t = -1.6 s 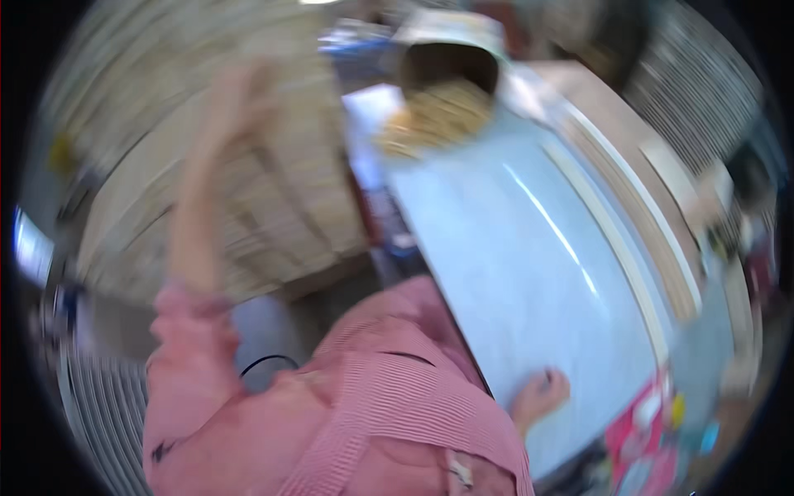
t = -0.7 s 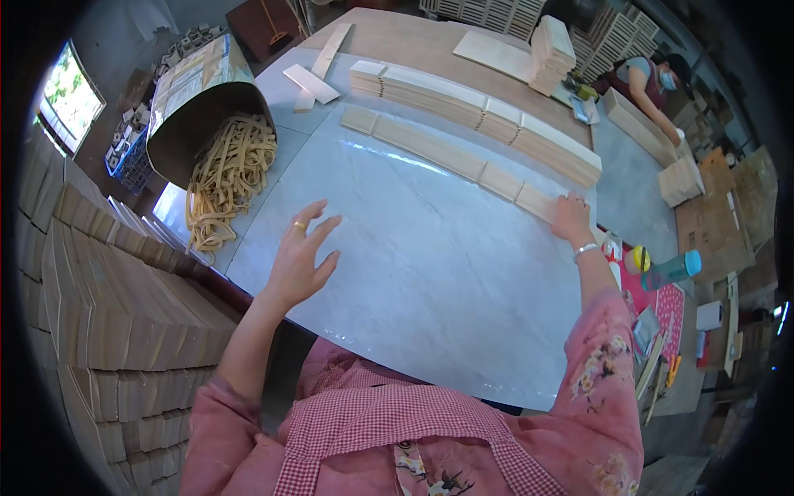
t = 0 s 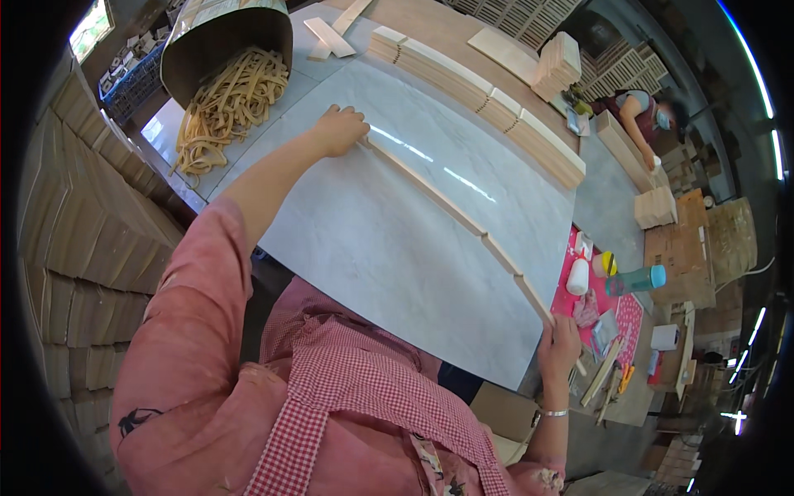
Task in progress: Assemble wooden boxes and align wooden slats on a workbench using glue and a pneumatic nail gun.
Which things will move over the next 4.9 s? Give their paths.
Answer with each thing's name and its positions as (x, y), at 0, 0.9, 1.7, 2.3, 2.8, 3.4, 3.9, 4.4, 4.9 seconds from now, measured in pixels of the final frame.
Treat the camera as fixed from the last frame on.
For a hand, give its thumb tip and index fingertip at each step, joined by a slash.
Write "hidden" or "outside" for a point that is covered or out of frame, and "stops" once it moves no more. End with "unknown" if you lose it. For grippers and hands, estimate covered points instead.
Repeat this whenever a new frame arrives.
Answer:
foldable wooden box frame: (471, 224) (482, 228) (421, 222) (409, 210) (418, 212) (411, 212) (409, 218) (405, 224) (421, 254)
left hand: (342, 138)/(355, 135) (341, 185)/(364, 168) (360, 182)/(371, 157) (350, 218)/(368, 159) (336, 220)/(365, 163) (331, 224)/(360, 165) (329, 224)/(359, 164) (326, 230)/(349, 172) (345, 255)/(365, 198)
right hand: (548, 325)/(552, 319) (499, 275)/(485, 260) (405, 242)/(411, 240) (400, 233)/(407, 231) (507, 253)/(517, 262) (481, 229)/(487, 214) (462, 259)/(483, 220) (458, 277)/(479, 223) (471, 313)/(496, 261)

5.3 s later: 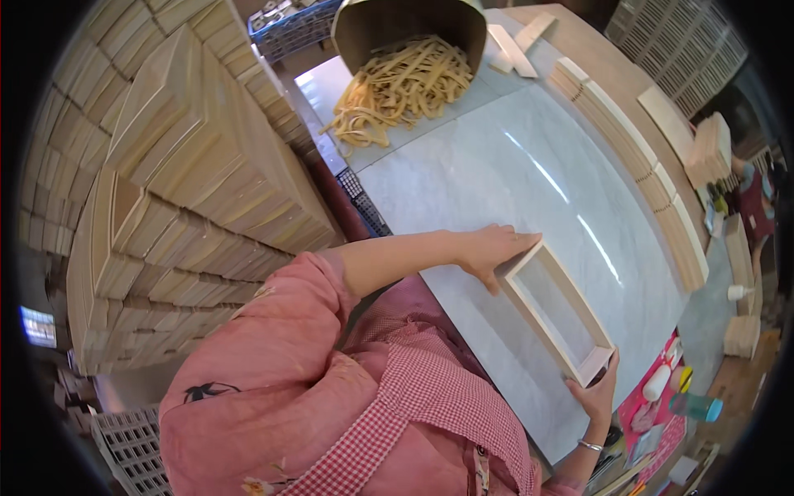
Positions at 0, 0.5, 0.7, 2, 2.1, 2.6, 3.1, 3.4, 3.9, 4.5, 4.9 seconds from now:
foldable wooden box frame: (556, 311) (561, 309) (560, 309) (569, 321) (569, 321) (569, 321) (561, 319) (558, 315) (559, 319) (553, 296) (554, 303)
tan rubber band: hidden (376, 120) (469, 151) (519, 345) (545, 331) (562, 305) (529, 327) (529, 327) (551, 319) (533, 312) (532, 320)
looped tan rubber band: hidden hidden (399, 143) (419, 155) stops
left hand: (493, 289)/(536, 239) (405, 142)/(398, 120) (453, 145)/(459, 127) (492, 345)/(490, 325) (490, 326)/(495, 297) (479, 278)/(507, 244) (481, 272)/(478, 264) (492, 257)/(491, 253) (497, 250)/(503, 248) (491, 243)/(518, 215) (497, 264)/(541, 224)
right hand: (568, 385)/(610, 343) (570, 382)/(614, 342) (568, 383)/(612, 344) (520, 409)/(534, 404) (546, 400)/(570, 396) (567, 398)/(601, 389) (565, 387)/(569, 390) (586, 376)/(594, 361) (603, 368)/(610, 357) (589, 366)/(615, 346) (558, 383)/(603, 346)

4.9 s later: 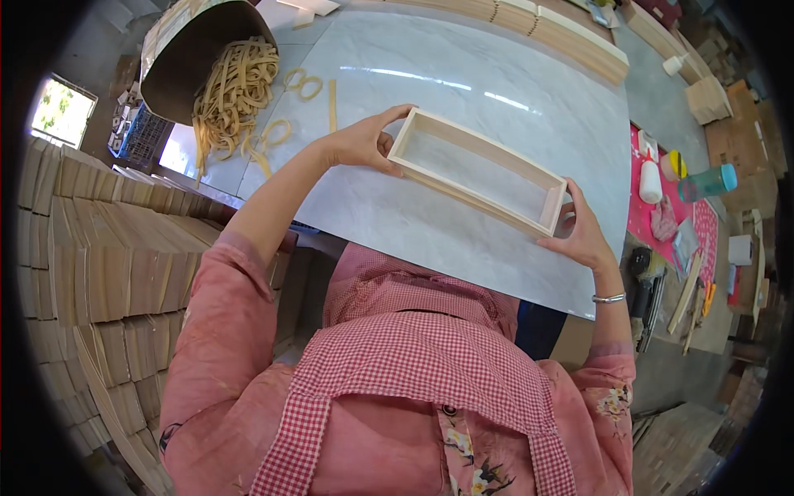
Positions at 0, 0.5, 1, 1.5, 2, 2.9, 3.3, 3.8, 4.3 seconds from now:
foldable wooden box frame: (478, 172) (470, 175) (477, 176) (457, 171) (459, 170) (468, 176) (465, 179) (474, 176) (484, 166)
white glue bottle with red nozzle: (650, 180) (650, 180) (650, 180) (650, 180) (650, 180) (650, 180) (651, 176) (670, 182) (495, 198)
tan rubber band: (469, 202) (463, 206) (549, 212) (542, 208) (545, 198) hidden hidden hidden hidden
left hand: (394, 176)/(412, 114) (385, 187)/(397, 122) (495, 215)/(527, 163) unknown
right hand: (543, 242)/(561, 180) (540, 236)/(556, 179) (554, 214)/(548, 217) (547, 222)/(546, 223) (555, 191)/(551, 194) (553, 172)/(548, 178) (643, 178)/(658, 184) (667, 195)/(668, 196) (504, 207)/(529, 175)

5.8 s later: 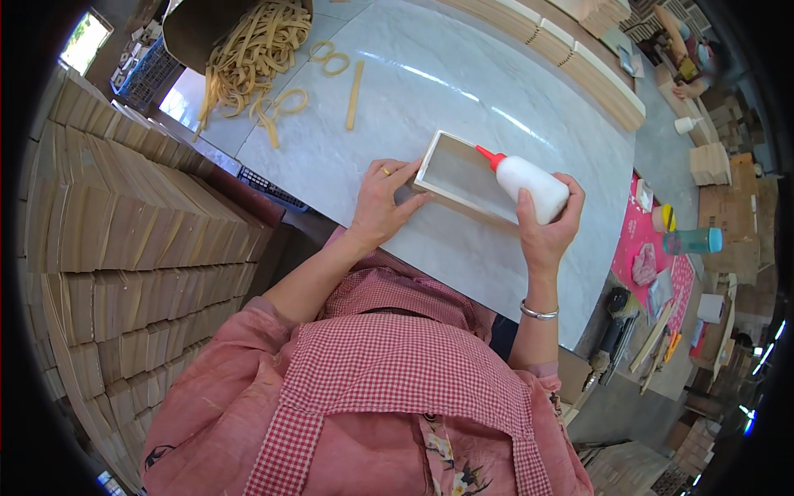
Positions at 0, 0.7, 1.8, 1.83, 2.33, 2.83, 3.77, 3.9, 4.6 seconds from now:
foldable wooden box frame: (484, 184) (493, 191) (491, 190) (490, 189) (498, 191) (495, 188) (492, 191) (494, 189) (472, 191)
white glue bottle with red nozzle: hidden (594, 238) (595, 300) (593, 299) (483, 231) (518, 256) (589, 306) (593, 304) (639, 232)
left hand: (423, 198)/(423, 161) (418, 196)/(417, 160) (415, 193)/(413, 158) (415, 193)/(412, 157) (427, 197)/(425, 160) (421, 195)/(418, 159) (416, 193)/(413, 158) (414, 192)/(412, 157) (391, 192)/(389, 161)

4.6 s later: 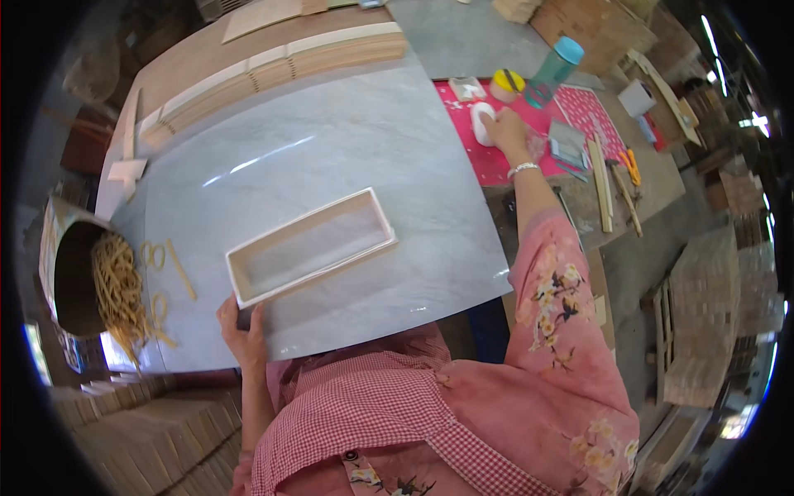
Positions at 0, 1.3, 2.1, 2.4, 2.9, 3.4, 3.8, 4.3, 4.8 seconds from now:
foldable wooden box frame: (311, 248) (287, 233) (315, 271) stops
thin rectangular wooden panel: hidden (589, 311) (277, 230) (264, 244) (284, 274) (283, 257) (280, 255) (260, 257) (276, 250)
left hand: (257, 310)/(237, 291) (240, 295)/(225, 282) (234, 276)/(243, 253) (227, 274)/(242, 254) (214, 307)/(232, 286) (222, 282)/(233, 262) (220, 281)/(229, 260) (186, 278)/(192, 248) (215, 285)/(208, 254)
right hand: (487, 110)/(502, 111) (567, 307)/(578, 328) (370, 279)/(328, 246) (349, 278)/(315, 237) (363, 261)/(333, 243) (372, 262)/(332, 215) (367, 251)/(326, 205) (357, 236)/(336, 221) (361, 253)/(330, 210)

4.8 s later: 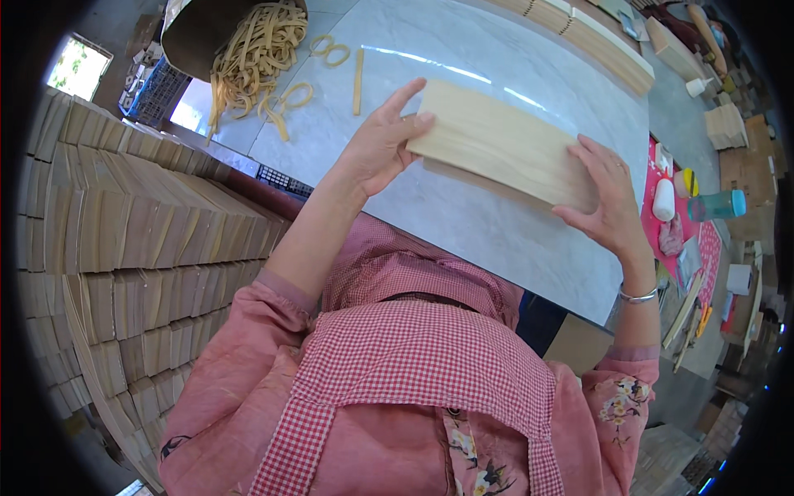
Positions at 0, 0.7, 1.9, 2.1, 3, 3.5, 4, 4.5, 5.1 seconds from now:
thin rectangular wooden panel: (502, 144) (508, 153) (508, 157) (518, 163) (528, 166) (505, 149) (506, 153) (501, 165) (501, 172)
left hand: (427, 119)/(428, 91) (427, 164)/(423, 154) (417, 163)/(415, 153) (412, 162)/(411, 153) (417, 151)/(412, 133) (540, 208)/(544, 178) (541, 207)/(545, 177) (543, 215)/(547, 189) (565, 218)/(567, 186)
right hand: (562, 208)/(570, 158) (565, 203)/(570, 155) (574, 196)/(583, 172) (587, 230)/(591, 220) (585, 213)/(585, 209) (577, 173)/(575, 177) (584, 208)/(584, 209) (576, 236)/(577, 237) (637, 292)/(658, 290)

